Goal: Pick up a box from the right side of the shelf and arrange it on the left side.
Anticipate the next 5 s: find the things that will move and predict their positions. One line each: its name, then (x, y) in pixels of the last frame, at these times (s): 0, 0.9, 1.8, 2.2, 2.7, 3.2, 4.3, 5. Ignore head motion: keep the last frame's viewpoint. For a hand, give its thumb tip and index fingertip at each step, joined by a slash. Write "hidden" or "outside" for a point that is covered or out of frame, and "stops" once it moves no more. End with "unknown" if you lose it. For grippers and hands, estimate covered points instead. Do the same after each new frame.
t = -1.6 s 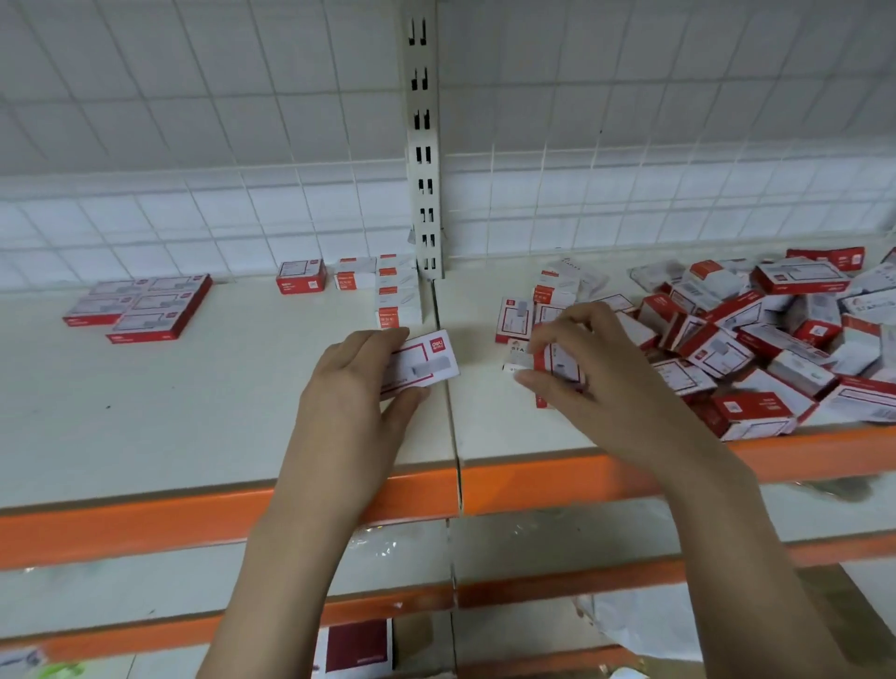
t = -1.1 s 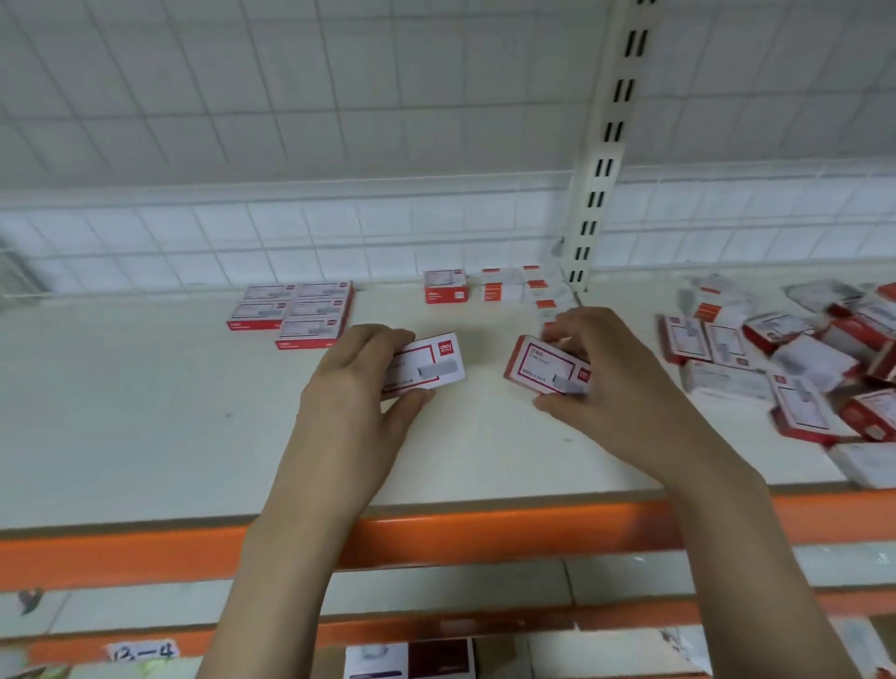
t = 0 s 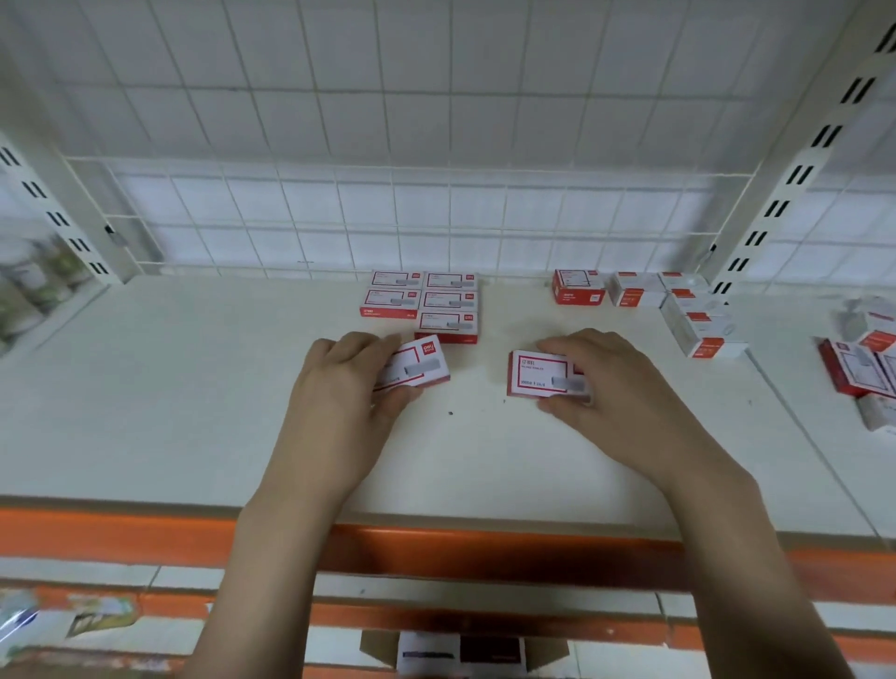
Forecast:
flat red and white staple box: (410, 365) (399, 334) (400, 324) (403, 323) (393, 322) (384, 322) stops
flat red and white staple box: (549, 375) (469, 381) (458, 362) (456, 367) (444, 362) (432, 356) (459, 352) (459, 352)
left hand: (405, 388)/(396, 342) (390, 335)/(390, 311) (377, 324)/(403, 308) (382, 321)/(405, 308) (363, 331)/(380, 301) (351, 360)/(363, 326) (443, 362)/(453, 331) (834, 421)/(819, 375)
right hand: (536, 393)/(529, 336) (455, 393)/(453, 343) (447, 367)/(440, 317) (446, 372)/(440, 331) (438, 368)/(433, 336) (418, 384)/(417, 353) (527, 390)/(522, 347) outside

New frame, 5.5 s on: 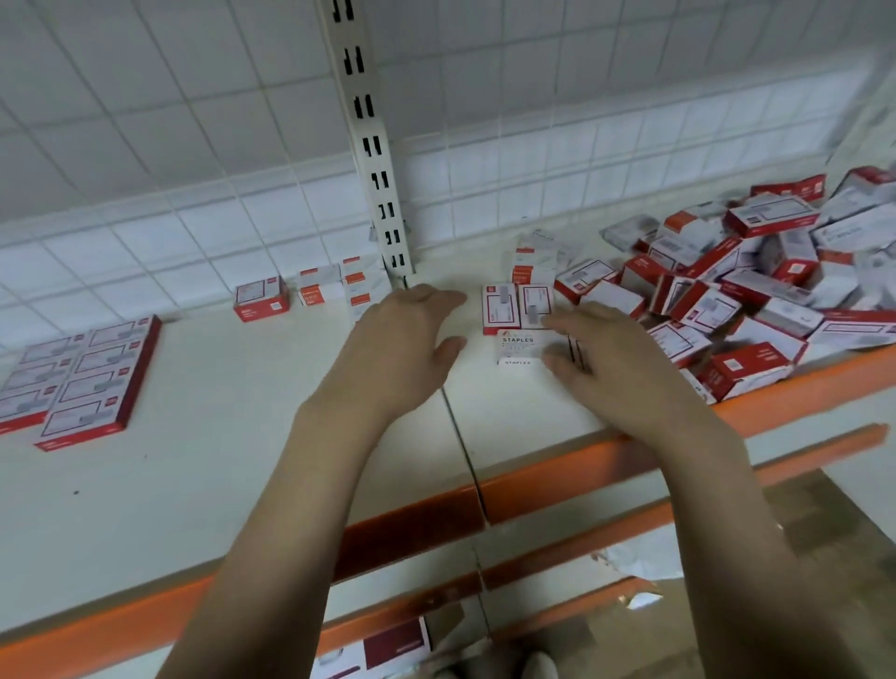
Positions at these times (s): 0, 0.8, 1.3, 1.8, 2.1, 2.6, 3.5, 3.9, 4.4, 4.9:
flat red and white staple box: (500, 308) (482, 312) (418, 336) (398, 351) (405, 353) (398, 361) (152, 444) (8, 484) outside outside
white STAPLES box: (526, 347) (526, 347) (527, 349) (524, 356) (524, 346) (527, 336) (320, 400) (176, 452) (140, 432) (155, 404)
left hand: (459, 332)/(462, 281) (487, 336)/(497, 262) (435, 369)/(413, 276) (423, 375)/(406, 297) (445, 376)/(405, 322) (414, 384)/(387, 337) (139, 477)/(94, 432) outside outside outside
right hand: (547, 348)/(537, 311) (563, 343)/(554, 293) (530, 372)/(531, 339) (516, 381)/(518, 342) (518, 362)/(518, 330) (522, 363)/(502, 300) (283, 441)/(251, 373) (134, 496)/(68, 463) (100, 475)/(30, 443) (110, 443)/(60, 382)

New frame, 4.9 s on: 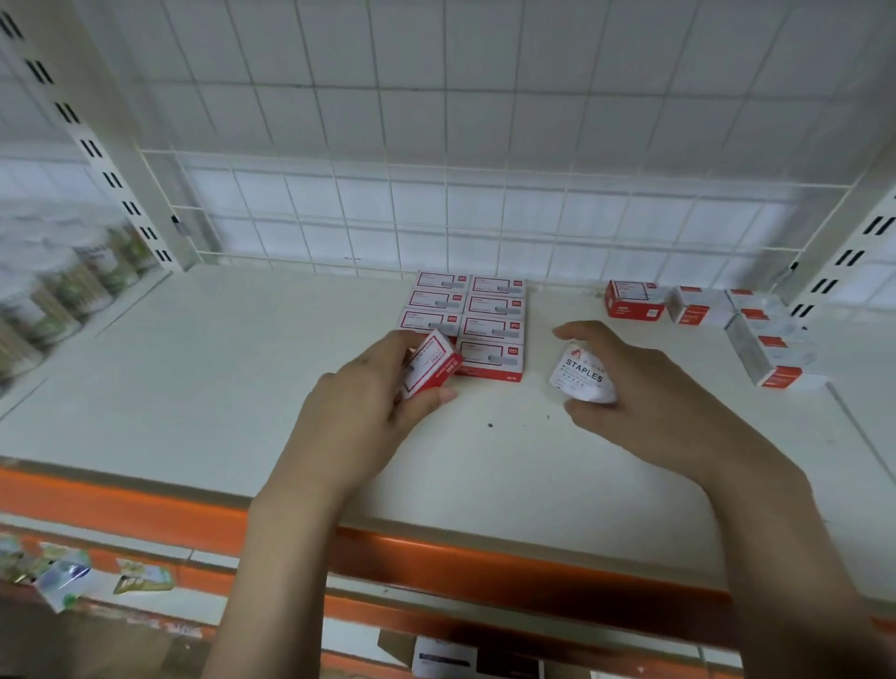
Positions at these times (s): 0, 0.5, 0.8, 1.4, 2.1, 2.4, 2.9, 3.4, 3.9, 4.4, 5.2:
flat red and white staple box: (430, 364) (429, 351) (377, 331) (375, 344) (407, 352) (410, 363) (426, 354) stops
white STAPLES box: (582, 374) (561, 363) (476, 362) (450, 387) (474, 364) (472, 361) (483, 363) (406, 311) (309, 293) (298, 290) (303, 264)
left hand: (457, 383)/(433, 332) (424, 378)/(454, 328) (418, 338)/(403, 318) (413, 378)/(419, 317) (407, 369)/(424, 323) (403, 367)/(425, 332) (410, 354)/(429, 342) (357, 331)/(367, 298) (247, 315)/(253, 288) (270, 320)/(277, 295) (264, 329)/(274, 308)
right hand: (564, 399)/(546, 327) (559, 393)/(550, 321) (511, 396)/(510, 327) (502, 421)/(511, 352) (512, 397)/(518, 326) (507, 395)/(512, 328) (514, 399)/(527, 346) (448, 344)/(448, 285) (347, 320)/(349, 288) (336, 326)/(352, 301) (340, 303)/(359, 282)

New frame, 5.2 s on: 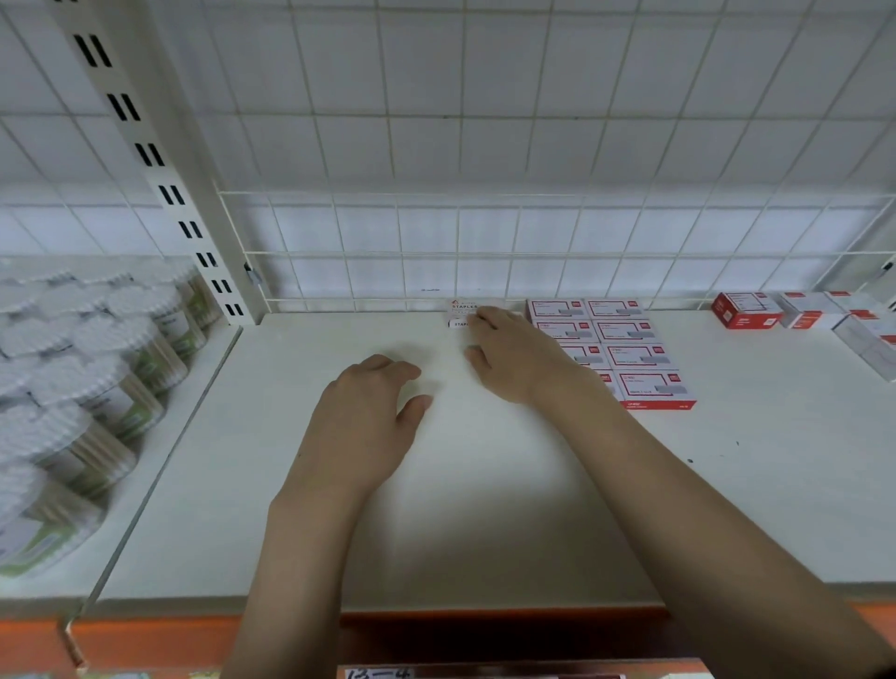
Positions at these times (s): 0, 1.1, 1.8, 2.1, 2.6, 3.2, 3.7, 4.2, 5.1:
flat red and white staple box: outside outside outside outside outside outside outside outside (857, 491)
left hand: (425, 388)/(419, 361) outside outside outside outside outside outside outside outside
right hand: (468, 344)/(471, 318) outside outside outside outside outside outside outside outside

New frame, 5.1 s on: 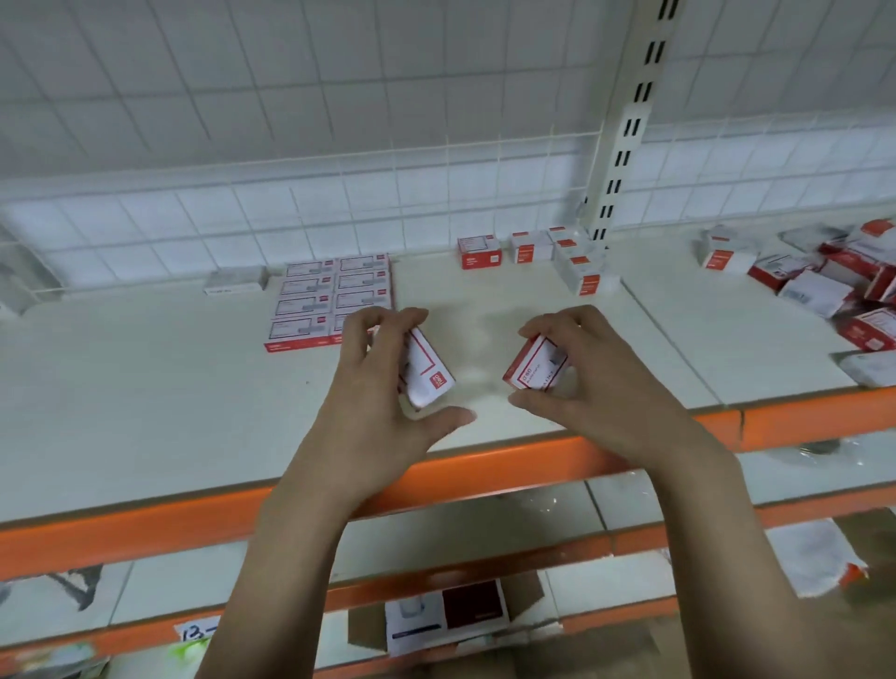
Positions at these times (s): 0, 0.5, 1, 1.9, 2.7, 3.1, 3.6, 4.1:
flat red and white staple box: (424, 370) (290, 358) (315, 315) (282, 312) (286, 361) (289, 353) (263, 349) (256, 349)
flat red and white staple box: (536, 364) (440, 376) (432, 339) (435, 318) (391, 362) (387, 366) (374, 362) (370, 355)
left hand: (466, 407)/(432, 315) (333, 364)/(324, 315) (337, 342)/(308, 287) (296, 331)/(285, 294) (301, 389)/(300, 361) (304, 389)/(299, 353) (291, 363)/(287, 316) (276, 353)/(273, 311)
right hand: (509, 396)/(513, 330) (420, 420)/(417, 337) (416, 383)/(411, 300) (428, 338)/(429, 293) (376, 375)/(368, 329) (373, 380)/(361, 335) (359, 377)/(351, 335) (373, 374)/(358, 355)

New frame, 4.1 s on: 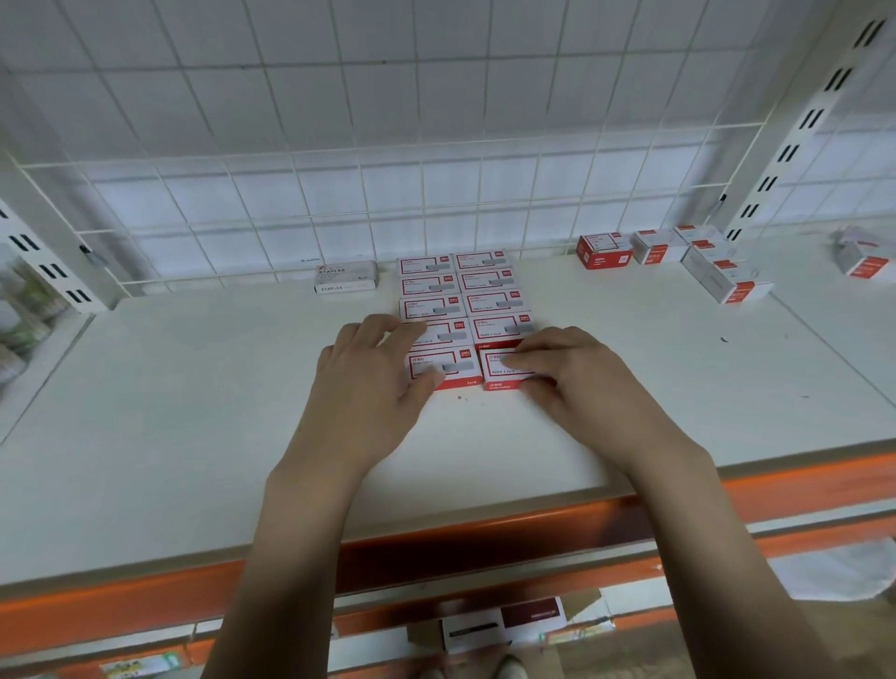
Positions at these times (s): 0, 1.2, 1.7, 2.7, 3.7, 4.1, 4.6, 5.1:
white and orange paper clip box: (865, 259) (865, 259) (865, 259) (890, 257) outside outside outside (785, 412)
small red and white barcode box: outside outside outside outside outside outside outside (838, 369)
left hand: (434, 365)/(421, 316) (894, 374)/(862, 321) outside outside outside outside outside (842, 437)/(835, 373)
right hand: (527, 389)/(507, 366) outside outside outside outside outside outside outside/(872, 319)

